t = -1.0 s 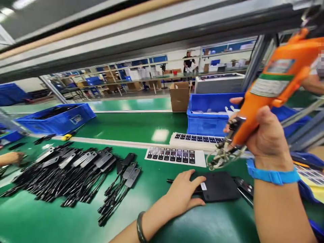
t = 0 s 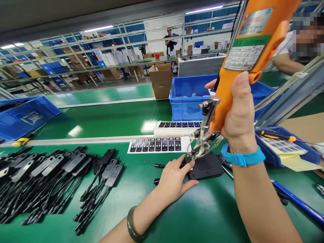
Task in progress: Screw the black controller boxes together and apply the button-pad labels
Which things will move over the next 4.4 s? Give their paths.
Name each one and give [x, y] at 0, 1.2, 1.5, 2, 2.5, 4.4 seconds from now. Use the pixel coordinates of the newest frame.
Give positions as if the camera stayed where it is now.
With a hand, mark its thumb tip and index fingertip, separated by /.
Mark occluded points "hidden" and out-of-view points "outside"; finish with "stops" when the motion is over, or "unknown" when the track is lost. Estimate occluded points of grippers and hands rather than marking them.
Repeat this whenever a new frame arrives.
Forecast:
orange electric screwdriver: [240, 71] [265, 24] [222, 77] [201, 94] hidden hidden
left hand: [197, 184]/[194, 162] [199, 181]/[196, 161] [201, 183]/[196, 162] [201, 184]/[196, 162] [200, 182]/[196, 162] [206, 237]/[204, 192]
right hand: [243, 70]/[209, 87] [280, 17]/[214, 52] [220, 80]/[196, 86] [196, 100]/[185, 108] unknown

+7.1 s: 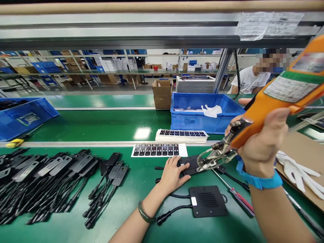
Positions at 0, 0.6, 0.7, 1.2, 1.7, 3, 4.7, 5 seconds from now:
orange electric screwdriver: [278, 98] [222, 124] [218, 127] [255, 102] [217, 113] [205, 112] [208, 130] [215, 137]
right hand: [284, 109]/[243, 103] [220, 131]/[206, 130] [216, 132]/[205, 132] [253, 116]/[223, 109] [218, 117]/[205, 116] [206, 117]/[194, 115] [208, 137]/[196, 137] [214, 144]/[199, 140]

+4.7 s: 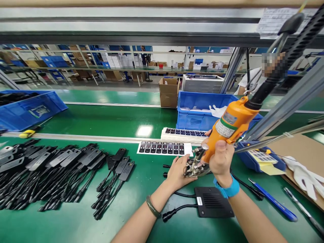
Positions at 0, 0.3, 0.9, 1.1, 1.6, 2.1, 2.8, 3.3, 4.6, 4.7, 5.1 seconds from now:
orange electric screwdriver: [224, 130] [231, 137] [240, 97] stops
black controller box with cables: [196, 168] [196, 167] [196, 165] [186, 163] [157, 184] [154, 204] [164, 224] [153, 213] [152, 220] [152, 221] [159, 222]
black controller box with cables: [214, 202] [214, 202] [214, 202] [211, 202] [212, 212] [210, 208] [192, 211] [186, 206] [184, 214] [183, 215] [188, 213]
left hand: [197, 180]/[194, 160] [196, 179]/[193, 158] [191, 177]/[188, 154] [182, 176]/[176, 152] [152, 199]/[150, 187] [150, 222]/[156, 207] [140, 219]/[176, 214] [139, 213]/[162, 204] [139, 219]/[162, 212] [138, 219]/[160, 215] [146, 218]/[168, 217]
right hand: [221, 138]/[207, 137] [228, 145]/[211, 140] [231, 131]/[235, 118] [204, 198]/[205, 176] [216, 230]/[203, 205] [207, 215]/[217, 189] [199, 203]/[193, 190] [197, 215]/[196, 190] [198, 220]/[194, 194] [198, 220]/[194, 194] [182, 237]/[193, 193]

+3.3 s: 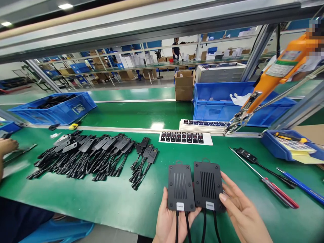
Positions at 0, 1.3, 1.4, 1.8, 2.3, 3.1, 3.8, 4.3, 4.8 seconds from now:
black controller box with cables: [181, 187] [181, 192] [181, 192] [186, 194] [184, 187] [184, 187] [184, 183] [194, 186] [194, 184]
black controller box with cables: [209, 186] [207, 192] [207, 193] [210, 193] [234, 190] [212, 187] [229, 190] [215, 189] [214, 187]
left hand: [168, 186]/[188, 180] [169, 189]/[188, 186] [169, 189]/[187, 188] [175, 191]/[194, 191] [174, 190]/[196, 186] [183, 196]/[176, 180] [181, 192]/[170, 176] [202, 217]/[194, 172] [201, 196]/[196, 166]
right hand: [222, 191]/[219, 173] [222, 196]/[216, 177] [223, 195]/[216, 176] [206, 209]/[214, 177] [251, 187]/[225, 176] [223, 184]/[212, 179] [241, 196]/[236, 183] [212, 214]/[218, 177] [212, 189]/[203, 177]

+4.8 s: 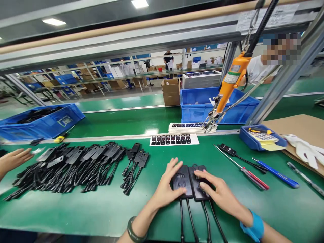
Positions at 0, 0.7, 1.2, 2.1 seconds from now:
left hand: [189, 192]/[183, 165] [189, 205]/[176, 162] stops
right hand: [199, 184]/[192, 174] [190, 168]/[192, 170] stops

